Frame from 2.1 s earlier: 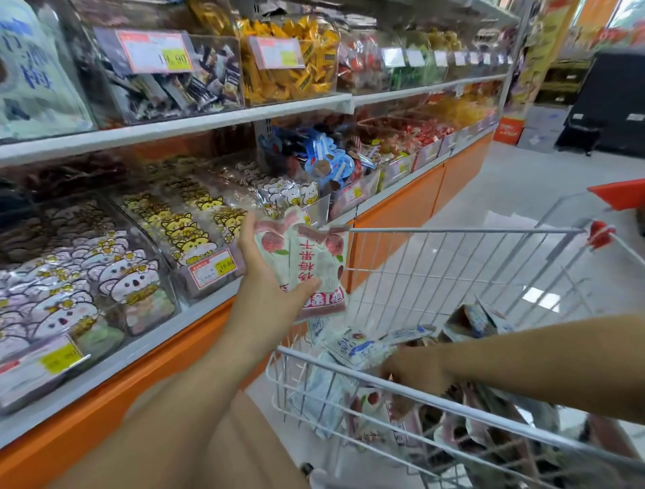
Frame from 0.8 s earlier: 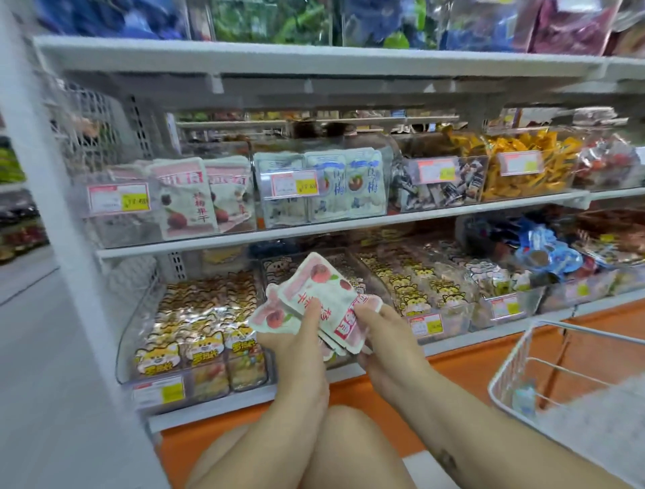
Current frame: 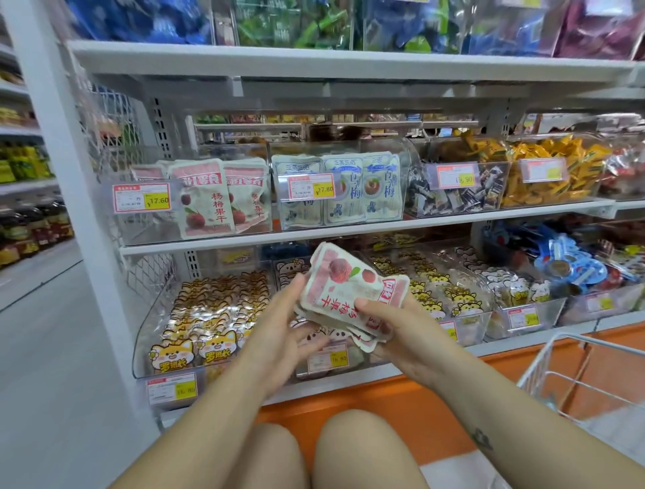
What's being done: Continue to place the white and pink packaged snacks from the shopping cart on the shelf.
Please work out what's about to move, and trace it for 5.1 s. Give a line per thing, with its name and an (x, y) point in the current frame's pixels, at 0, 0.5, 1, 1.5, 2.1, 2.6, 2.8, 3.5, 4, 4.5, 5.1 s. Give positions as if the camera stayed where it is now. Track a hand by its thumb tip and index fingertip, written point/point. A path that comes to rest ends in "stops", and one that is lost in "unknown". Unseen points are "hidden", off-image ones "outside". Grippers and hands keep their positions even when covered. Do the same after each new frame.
stack of white and pink snack packets: (351, 295) (287, 339) (313, 402) (248, 298) (132, 96) (145, 138) (158, 152) (155, 182) (153, 183) hidden hidden
left hand: (309, 285)/(319, 284) (288, 375)/(285, 341) (319, 434)/(317, 386) (268, 322)/(239, 280) (137, 111)/(115, 76) (154, 157)/(120, 87) (164, 169)/(133, 118) (131, 177)/(142, 161) (150, 164)/(159, 139) (419, 259)/(424, 251) (637, 430)/(642, 428)
right hand: (353, 309)/(348, 291) (293, 367)/(309, 319) (313, 416)/(315, 367) (240, 309)/(254, 273) (129, 108)/(155, 85) (147, 162)/(153, 130) (157, 165)/(163, 147) (165, 194)/(157, 171) (181, 157)/(178, 137) (422, 264)/(417, 263) outside

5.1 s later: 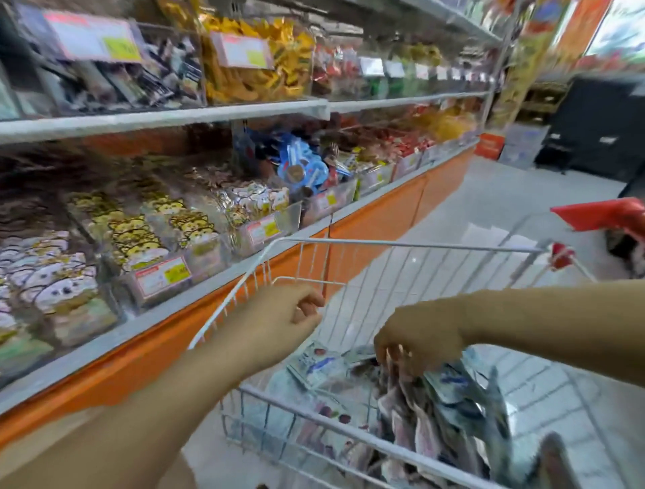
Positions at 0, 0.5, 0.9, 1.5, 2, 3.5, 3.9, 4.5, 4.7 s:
bunch of white and pink snack packets: hidden hidden hidden (333, 303) (329, 308) (312, 315) (311, 313) (111, 233) outside
white and pink snack packet: hidden hidden hidden (345, 452) (345, 452) hidden (362, 460) (164, 311) outside
left hand: (321, 314)/(326, 310) (312, 323)/(318, 317) (316, 325)/(323, 318) (320, 314)/(313, 294) (328, 303)/(321, 275) (317, 342)/(308, 298) (320, 340)/(305, 283) (116, 268)/(117, 231) outside

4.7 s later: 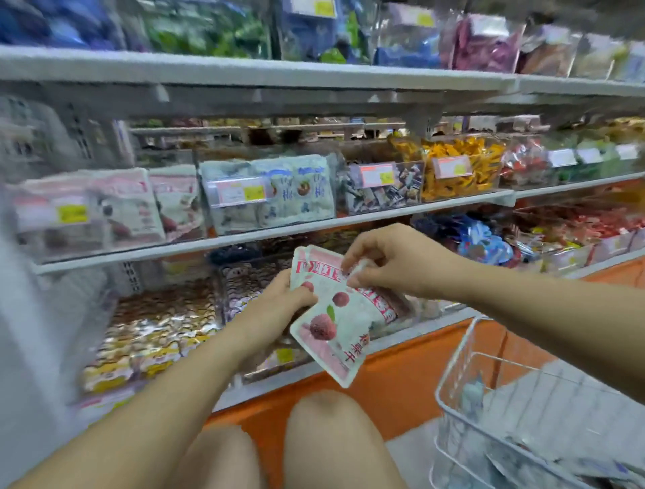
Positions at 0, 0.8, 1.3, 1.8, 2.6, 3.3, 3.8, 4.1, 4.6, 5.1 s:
bunch of white and pink snack packets: (312, 277) (100, 279) (25, 113) (35, 153) (61, 186) (66, 197) stops
white and pink snack packet: (343, 323) (155, 286) (78, 131) (71, 154) (153, 153) (158, 199) (158, 206) (170, 209) stops
left hand: (321, 301)/(324, 282) (153, 299)/(139, 275) (60, 115)/(41, 97) (70, 151)/(29, 115) (82, 193)/(93, 168) (107, 193)/(69, 186) (80, 205)/(81, 186) (76, 205)/(84, 196) (74, 205)/(73, 192) (76, 209)/(75, 192)
right hand: (349, 284)/(346, 275) (160, 283)/(159, 256) (80, 147)/(90, 100) (68, 161)/(78, 132) (153, 155)/(142, 125) (134, 179)/(126, 169) (151, 191)/(160, 182) (161, 190)/(157, 184) (117, 197)/(116, 175) (125, 205)/(133, 184)

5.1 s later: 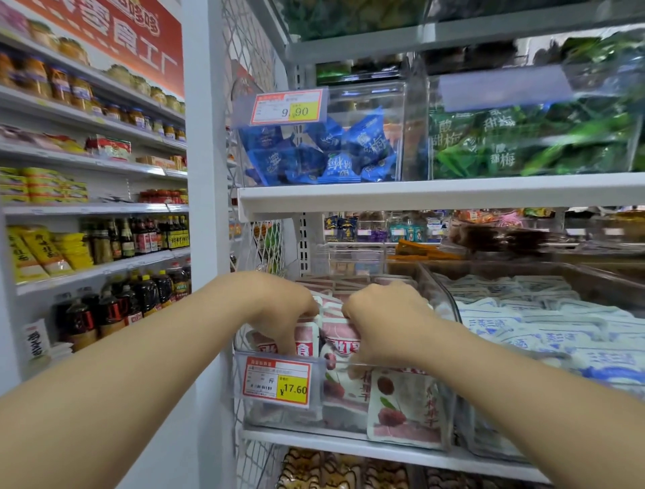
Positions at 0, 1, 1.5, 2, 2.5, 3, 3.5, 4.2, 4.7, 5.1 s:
bunch of white and pink snack packets: (290, 343) (291, 370) (282, 382) hidden hidden hidden hidden hidden hidden hidden
left hand: (298, 360)/(300, 335) (342, 347)/(336, 335) (508, 453)/(513, 428) unknown
right hand: (347, 360)/(363, 335) (413, 334)/(412, 347) outside/(522, 476) unknown

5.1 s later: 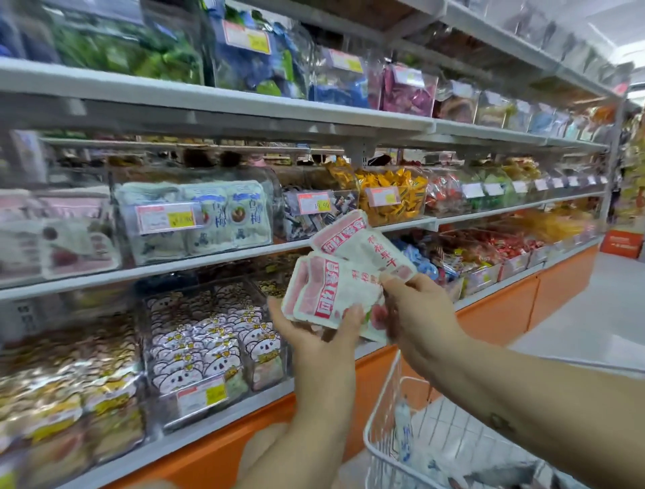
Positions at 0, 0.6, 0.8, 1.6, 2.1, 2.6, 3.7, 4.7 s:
bunch of white and pink snack packets: (338, 292) (213, 320) (157, 334) outside outside outside outside outside
white and pink snack packet: (361, 247) (253, 264) (201, 287) (27, 148) (51, 194) (64, 216) (62, 230) (62, 230)
left hand: (361, 305)/(271, 291) (217, 323)/(217, 305) (164, 340)/(163, 315) outside outside outside outside outside
right hand: (379, 279)/(383, 290) (253, 295)/(260, 274) (193, 294)/(189, 292) (37, 147)/(54, 116) (60, 206)/(51, 177) (83, 227)/(89, 202) outside outside

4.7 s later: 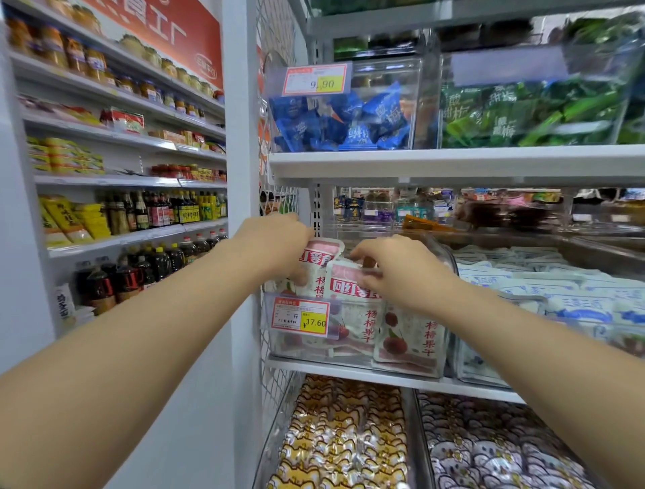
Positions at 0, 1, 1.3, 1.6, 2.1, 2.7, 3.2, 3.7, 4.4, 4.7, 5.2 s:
bunch of white and pink snack packets: (310, 277) (298, 299) (301, 300) (301, 302) (297, 310) (299, 317) (299, 317) (299, 317) hidden hidden hidden
left hand: (309, 283)/(306, 250) (312, 285)/(302, 278) (307, 287)/(299, 281) (313, 296)/(306, 288) (307, 296)/(308, 296) (323, 296)/(331, 272) (322, 312)/(321, 273) outside unknown
right hand: (355, 276)/(347, 256) (348, 289)/(349, 280) (355, 292)/(356, 285) (349, 294)/(352, 288) (347, 300)/(350, 294) (353, 318)/(349, 307) (370, 338)/(347, 299) outside unknown

